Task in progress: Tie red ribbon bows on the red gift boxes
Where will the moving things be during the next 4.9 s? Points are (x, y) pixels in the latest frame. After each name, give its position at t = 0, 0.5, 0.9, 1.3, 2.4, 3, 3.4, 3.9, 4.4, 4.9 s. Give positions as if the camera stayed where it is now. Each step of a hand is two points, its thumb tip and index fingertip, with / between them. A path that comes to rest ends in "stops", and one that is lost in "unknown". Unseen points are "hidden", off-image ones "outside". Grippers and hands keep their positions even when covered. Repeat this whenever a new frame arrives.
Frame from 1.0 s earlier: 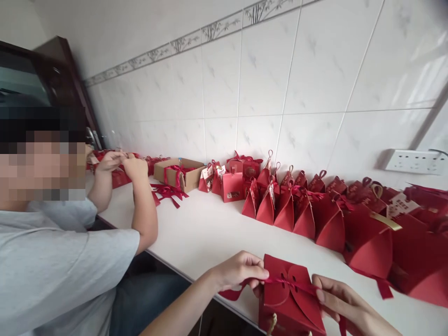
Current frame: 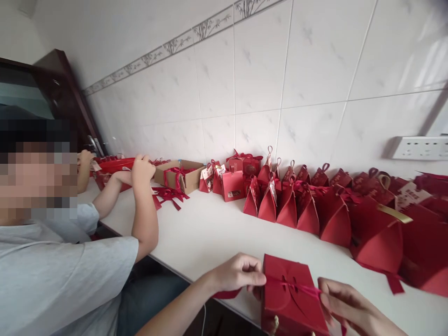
red satin ribbon: (290, 285) (291, 285) (289, 280) (287, 266) (285, 266) (287, 269) (285, 266) (283, 265) (284, 269) (279, 272)
left hand: (270, 281)/(254, 285) (276, 274)/(262, 281) (276, 273)/(265, 279) (290, 270)/(290, 267) (280, 262)/(283, 272) (287, 257)/(282, 269) (285, 255)/(282, 268) (282, 251)/(281, 267) (284, 255)/(283, 263) (258, 261)/(253, 258)

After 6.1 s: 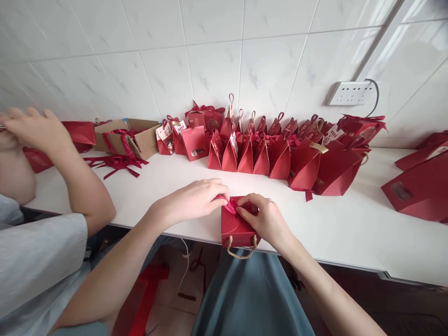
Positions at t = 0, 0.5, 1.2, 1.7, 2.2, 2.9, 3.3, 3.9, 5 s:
red satin ribbon: (232, 205) (241, 202) (236, 206) (238, 204) (240, 208) (239, 208) (239, 206) (240, 210) (243, 210)
left hand: (225, 198)/(225, 209) (239, 194)/(247, 203) (231, 210)/(237, 211) (238, 206)/(243, 208) (236, 202)/(240, 213) (237, 203)/(244, 213) (237, 203)/(244, 213) (238, 205)/(240, 218) (233, 211)/(231, 217)
right hand: (241, 208)/(237, 209) (241, 208)/(239, 211) (244, 206)/(240, 207) (244, 204)/(240, 207) (248, 208)/(245, 208) (247, 208)/(245, 213) (247, 206)/(244, 209) (247, 208)/(246, 217) (260, 208)/(262, 218)

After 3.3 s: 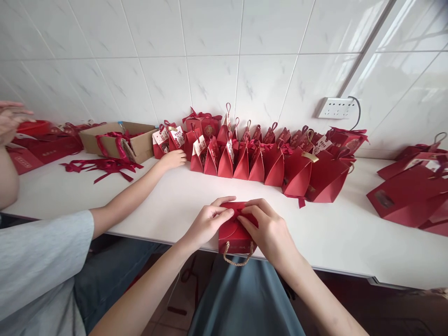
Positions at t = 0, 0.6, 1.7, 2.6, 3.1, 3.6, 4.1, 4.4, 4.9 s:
left hand: (234, 210)/(241, 219) (235, 211)/(237, 225) (230, 217)/(229, 224) (230, 219)/(229, 227) (223, 216)/(221, 227) (226, 212)/(223, 224) stops
right hand: (244, 213)/(241, 216) (244, 215)/(243, 224) (257, 215)/(259, 225) (245, 211)/(251, 223) (253, 212)/(260, 226) (248, 214)/(258, 228) (253, 212)/(261, 227) (250, 212)/(258, 228) (254, 214)/(264, 229)

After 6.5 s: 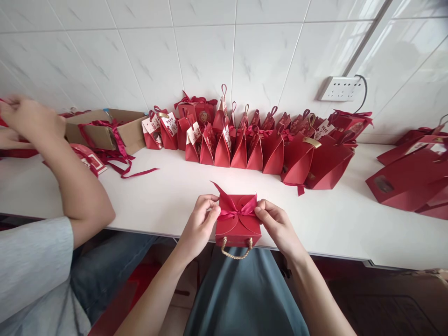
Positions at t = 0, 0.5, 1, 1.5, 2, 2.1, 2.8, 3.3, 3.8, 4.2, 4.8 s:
red gift box with rope handles: (237, 220) (237, 220) (238, 221) (217, 210) (216, 209) (216, 209) (234, 208) (240, 204) (241, 209) (240, 213) (231, 214)
red satin ribbon: (237, 211) (237, 211) (238, 211) (214, 197) (217, 196) (216, 197) (235, 202) (241, 202) (243, 208) (242, 212) (232, 213)
left hand: (218, 204)/(218, 214) (222, 209)/(207, 222) (229, 222)/(219, 212) (202, 198)/(201, 191) (201, 204)/(200, 204) (199, 204)/(195, 208) (211, 246)/(205, 264) unknown
right hand: (255, 205)/(263, 219) (255, 206)/(262, 221) (268, 202)/(261, 206) (269, 209)/(268, 217) (222, 230)/(230, 177) (222, 231)/(232, 180) (236, 231)/(261, 183) (243, 232)/(269, 179) (245, 241)/(272, 184) (245, 245)/(270, 186) (238, 245)/(258, 187)

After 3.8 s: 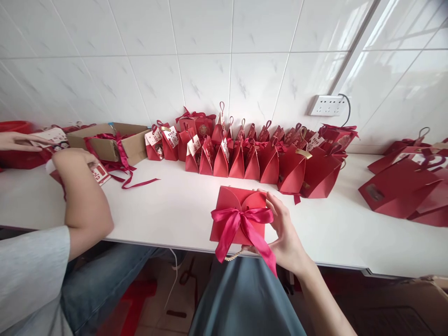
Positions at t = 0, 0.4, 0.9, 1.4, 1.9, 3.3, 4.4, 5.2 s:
red gift box with rope handles: (239, 217) (239, 220) (231, 222) (227, 223) (233, 221) (224, 218) (226, 220) (238, 230)
red satin ribbon: (242, 216) (240, 220) (231, 221) (228, 221) (233, 220) (221, 217) (230, 225) (244, 239)
left hand: (149, 241)/(191, 257) (216, 216)/(210, 226) (206, 205)/(205, 217) (199, 206)/(198, 211) (211, 210)/(208, 210) (205, 211)/(202, 219) (224, 239)/(233, 237) (248, 262)/(252, 260)
right hand: (244, 249)/(267, 192) (244, 253)/(265, 194) (237, 253)/(255, 196) (234, 253)/(251, 197) (238, 249)/(256, 196) (232, 230)/(240, 199) (228, 248)/(253, 198) (241, 263)/(276, 208)

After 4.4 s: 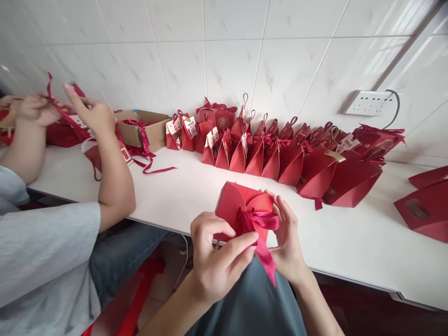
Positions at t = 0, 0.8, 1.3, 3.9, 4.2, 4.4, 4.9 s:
red gift box with rope handles: (245, 215) (260, 227) (263, 230) hidden (259, 226) (260, 226) (255, 226)
red satin ribbon: (251, 220) (268, 237) (271, 241) hidden (260, 225) (262, 225) (259, 229)
left hand: (244, 234)/(255, 233) (274, 262)/(277, 260) (272, 260)/(279, 264) unknown
right hand: (245, 243)/(278, 196) (259, 260)/(308, 211) (261, 260)/(314, 212) unknown

